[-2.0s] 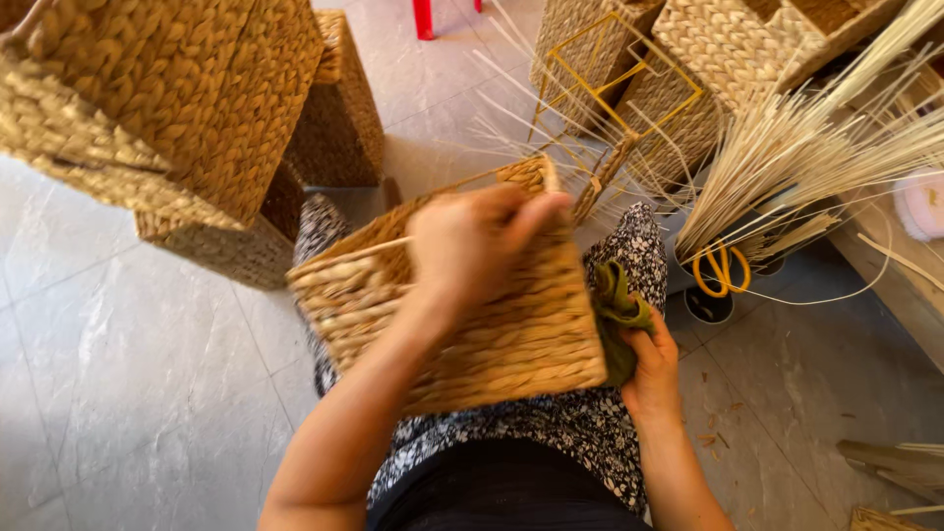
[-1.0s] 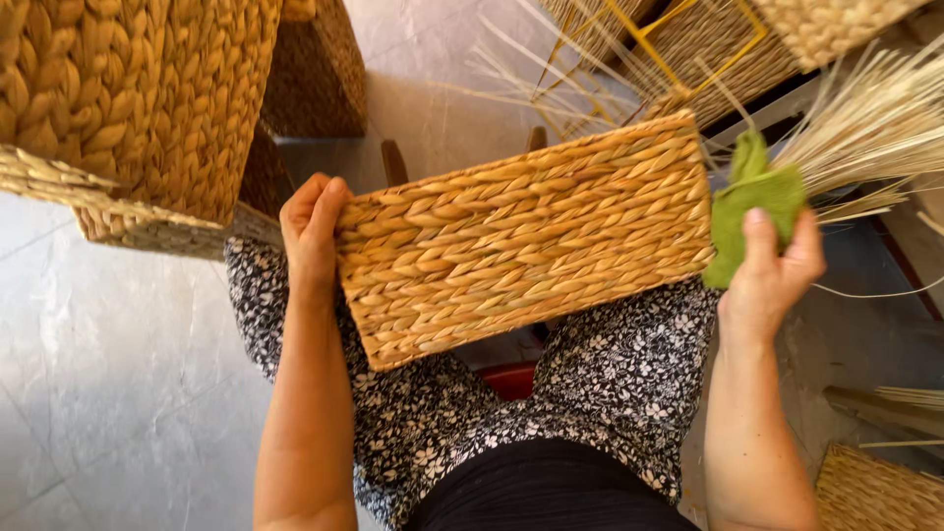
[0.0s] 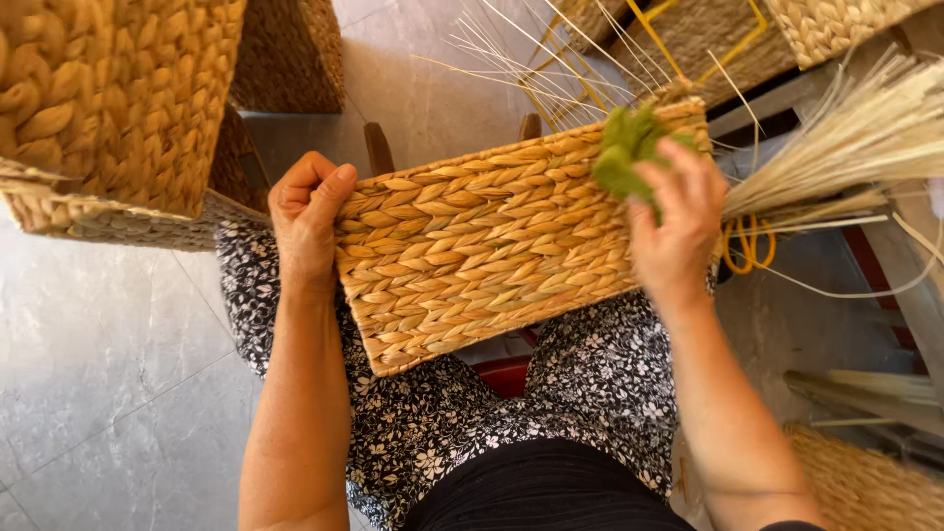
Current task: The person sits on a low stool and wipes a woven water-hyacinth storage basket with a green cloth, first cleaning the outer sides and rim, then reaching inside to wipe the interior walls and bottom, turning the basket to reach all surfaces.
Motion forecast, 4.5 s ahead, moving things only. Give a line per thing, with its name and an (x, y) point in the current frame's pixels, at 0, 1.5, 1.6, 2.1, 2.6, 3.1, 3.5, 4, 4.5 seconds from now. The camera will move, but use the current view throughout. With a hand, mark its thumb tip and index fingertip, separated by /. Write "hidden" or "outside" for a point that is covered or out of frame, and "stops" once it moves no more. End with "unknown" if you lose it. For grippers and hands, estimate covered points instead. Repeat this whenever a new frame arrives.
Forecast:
woven water-hyacinth basket: (519, 236) (524, 218) (523, 218) (529, 226) (536, 217) (539, 215) (540, 211) (535, 222) (534, 220)
green cloth: (637, 150) (379, 341) (422, 320) (591, 232) (448, 236) (571, 151) (371, 216) (663, 138) (350, 289)
left hand: (348, 169)/(337, 198) (328, 162)/(317, 194) (327, 164)/(318, 196) (340, 160)/(328, 191) (344, 153)/(330, 186) (352, 147)/(342, 180) (339, 146)/(330, 177) (350, 147)/(343, 179) (339, 153)/(327, 187)
right hand: (638, 198)/(639, 170) (417, 358)/(395, 356) (453, 335)/(434, 333) (601, 265)/(580, 242) (494, 262)/(461, 246) (578, 180)/(568, 164) (415, 244)/(376, 221) (668, 173)/(660, 144) (369, 326)/(343, 312)

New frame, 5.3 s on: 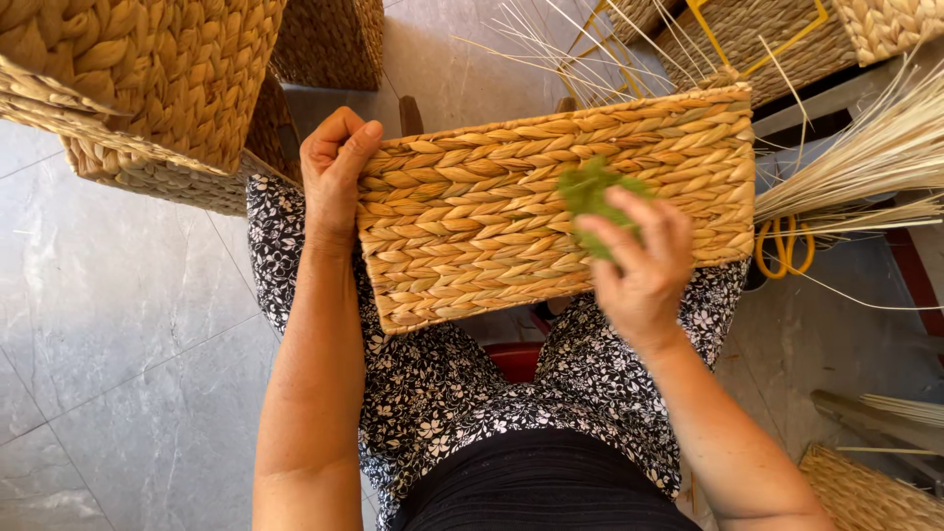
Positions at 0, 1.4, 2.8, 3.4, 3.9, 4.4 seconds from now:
woven water-hyacinth basket: (558, 204) (550, 192) (538, 210) (528, 194) (540, 184) (515, 207)
green cloth: (602, 204) (400, 301) (685, 164) (447, 295) (682, 210) (682, 255)
left hand: (374, 126)/(361, 156) (358, 132)/(348, 158) (360, 125)/(349, 154) (336, 117)/(329, 151) (398, 96)/(397, 90) (725, 83)/(673, 84)
right hand: (604, 245)/(586, 225) (427, 330)/(410, 329) (690, 195)/(680, 176) (459, 319)/(442, 322) (699, 246)/(690, 220) (701, 283)/(696, 255)

